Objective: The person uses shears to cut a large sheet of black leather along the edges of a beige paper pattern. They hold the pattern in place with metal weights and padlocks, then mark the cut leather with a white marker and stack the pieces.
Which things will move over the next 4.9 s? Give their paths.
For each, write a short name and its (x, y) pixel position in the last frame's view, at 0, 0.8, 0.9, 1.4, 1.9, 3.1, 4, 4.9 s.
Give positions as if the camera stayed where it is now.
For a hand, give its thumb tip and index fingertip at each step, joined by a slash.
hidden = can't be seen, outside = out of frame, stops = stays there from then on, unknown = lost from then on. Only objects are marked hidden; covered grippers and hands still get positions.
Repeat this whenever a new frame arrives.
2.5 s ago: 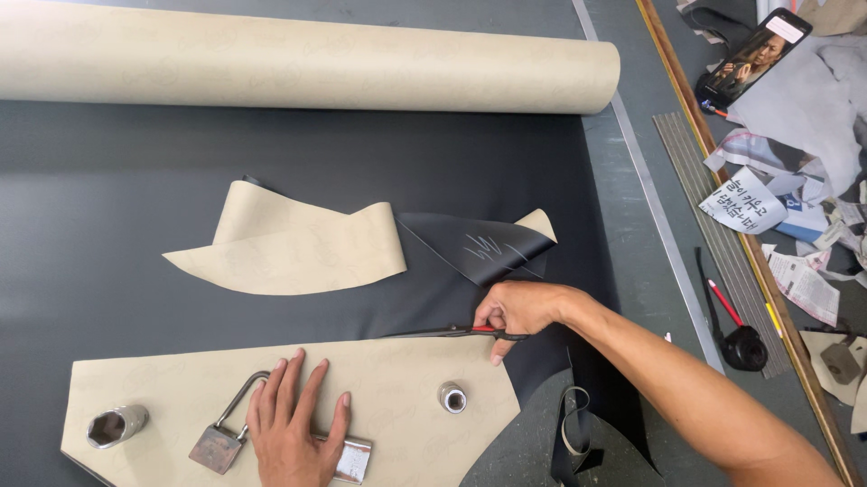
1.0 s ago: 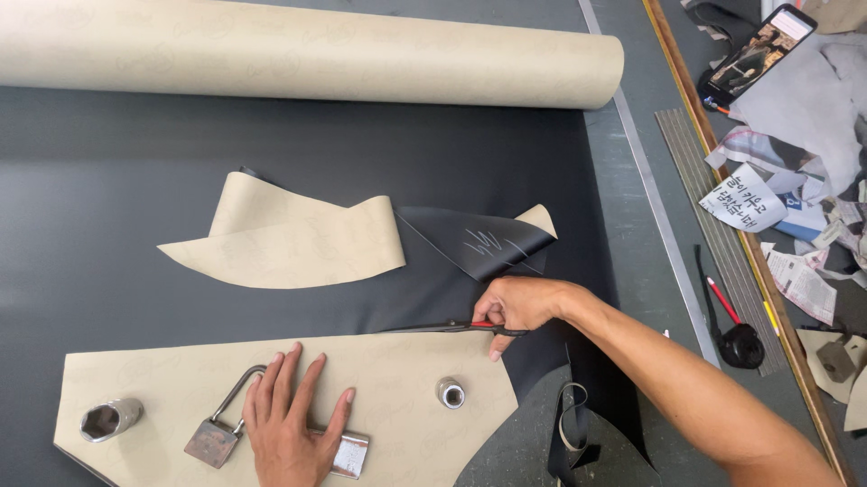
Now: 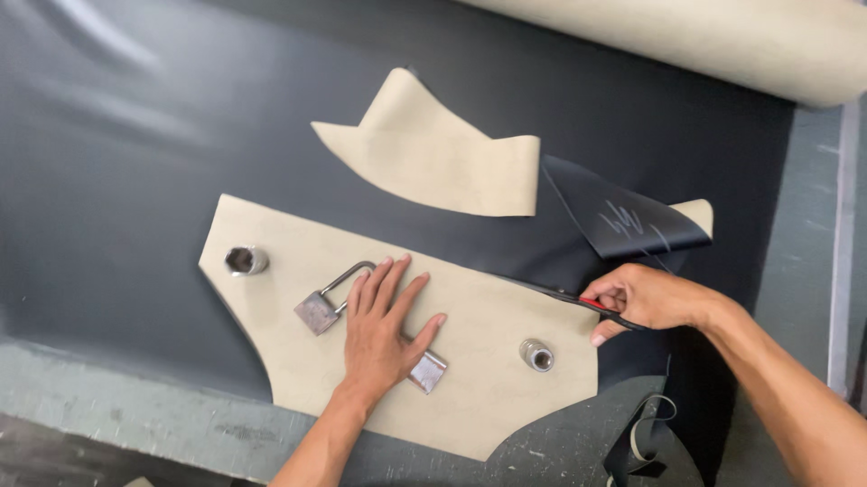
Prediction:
red and black handled shears: (569, 298) (548, 296) (536, 294) (501, 283) (470, 273) (431, 261) (384, 254) (321, 234)
left hand: (439, 317)/(424, 276) (439, 321)/(424, 279) (439, 320)/(423, 279) (435, 320)/(420, 279) (430, 319)/(415, 277) (416, 319)/(395, 273) (287, 246)/(256, 226) (271, 242)/(252, 225)
right hand: (590, 346)/(580, 319) (567, 343)/(562, 318) (557, 342)/(553, 317) (525, 333)/(529, 314) (493, 323)/(499, 306) (453, 307)/(463, 290) (411, 301)/(424, 281) (351, 280)/(366, 261)

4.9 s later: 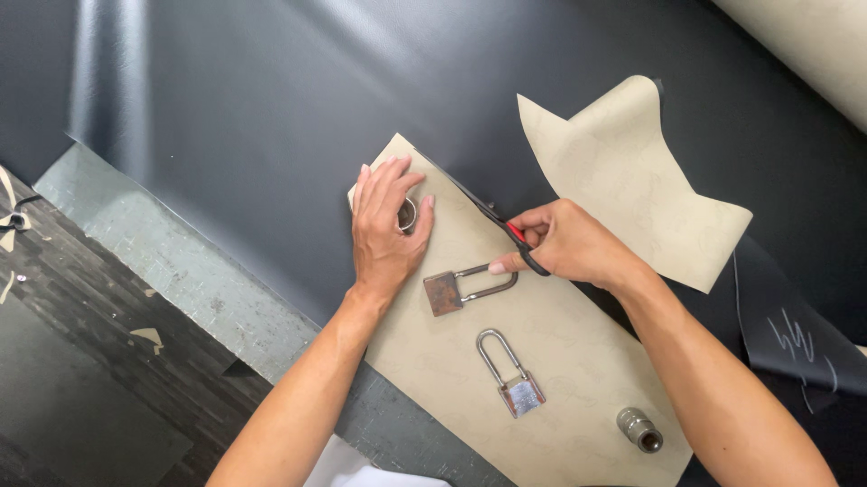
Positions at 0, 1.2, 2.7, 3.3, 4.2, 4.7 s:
red and black handled shears: (499, 221) (482, 205) outside outside stops
rusty padlock: (457, 288) (457, 288) (464, 293) (468, 249) outside outside
silver padlock: (516, 386) (516, 386) (516, 386) (516, 386) outside outside
large metal socket: (405, 214) (405, 214) (405, 214) (450, 235) outside outside
small metal socket: (639, 430) (639, 430) (639, 430) (639, 430) outside outside
left hand: (427, 199)/(419, 175) (427, 198)/(420, 180) (552, 323)/(530, 286) (476, 267)/(464, 254) outside outside
right hand: (496, 274)/(509, 256) (469, 255)/(484, 224) outside outside outside outside

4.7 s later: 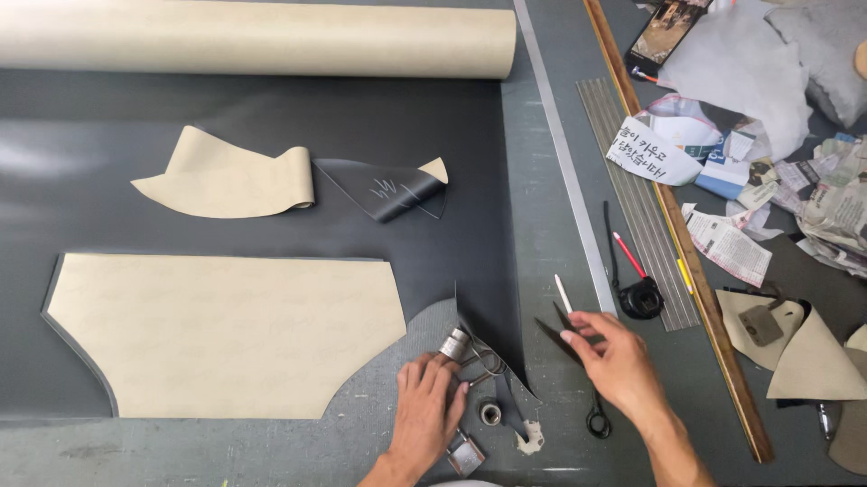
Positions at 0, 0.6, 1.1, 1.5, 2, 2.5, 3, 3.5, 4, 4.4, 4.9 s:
beige-backed pattern piece: (228, 334) (228, 334) (228, 334) (226, 325) (211, 330) (210, 330) (123, 311) (81, 308) stops
cut black leather panel: hidden hidden hidden hidden hidden (383, 324) (383, 324) (383, 324) (383, 324) (383, 324) (305, 347)
rusty padlock: (469, 368) (468, 366) (456, 386) stops
white marker stick: (562, 294) (568, 294) (573, 292) (595, 308) (610, 335) (491, 350) (289, 391) (167, 405) (185, 421) (223, 384) (340, 368)
left hand: (465, 386)/(456, 360) (442, 358)/(442, 325) (463, 381)/(467, 350) (396, 341)/(377, 299) (356, 331)/(353, 311) (271, 310)/(280, 306) outside (162, 416)/(146, 355) (169, 423)/(158, 350) (165, 424)/(155, 351) (148, 431)/(149, 350)
right hand: (564, 335)/(568, 312) (568, 307)/(573, 286) (572, 302)/(577, 289) (593, 314)/(597, 300) (611, 337)/(614, 322) (482, 346)/(482, 331) (272, 393)/(278, 376) (167, 408)/(163, 387) (190, 424)/(187, 401) (224, 399)/(225, 381) (336, 377)/(339, 357)

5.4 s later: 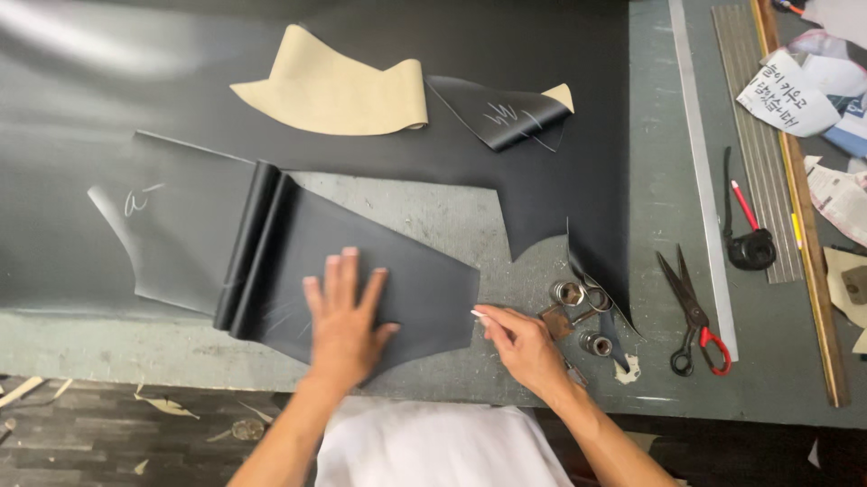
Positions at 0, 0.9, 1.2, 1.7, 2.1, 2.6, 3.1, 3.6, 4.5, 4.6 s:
beige-backed pattern piece: (196, 227) (196, 227) (196, 227) (182, 223) (175, 225) (129, 238) (99, 233) (99, 233) (111, 202) (114, 198)
cut black leather panel: (366, 284) (366, 279) (366, 279) (350, 299) (419, 293) (399, 288) stops
white marker stick: (480, 315) (465, 310) (481, 269) (457, 282) (596, 295) (583, 280) (334, 241) (319, 222) (412, 237) (437, 244)
left hand: (393, 331)/(377, 270) (453, 347)/(437, 272) (452, 348)/(435, 274) (281, 246)/(253, 224) (281, 274)/(251, 246) (107, 272)/(85, 256) (213, 264)/(195, 237) (315, 262)/(295, 194) (256, 230)/(212, 190) (235, 232)/(183, 198)
right hand: (485, 324)/(476, 305) (470, 311)/(462, 303) (486, 274)/(478, 264) (450, 303)/(456, 283) (573, 311)/(582, 288) (563, 286)/(569, 267) (328, 247)/(324, 232) (320, 223)/(322, 215) (405, 266)/(401, 241) (412, 273)/(418, 245)

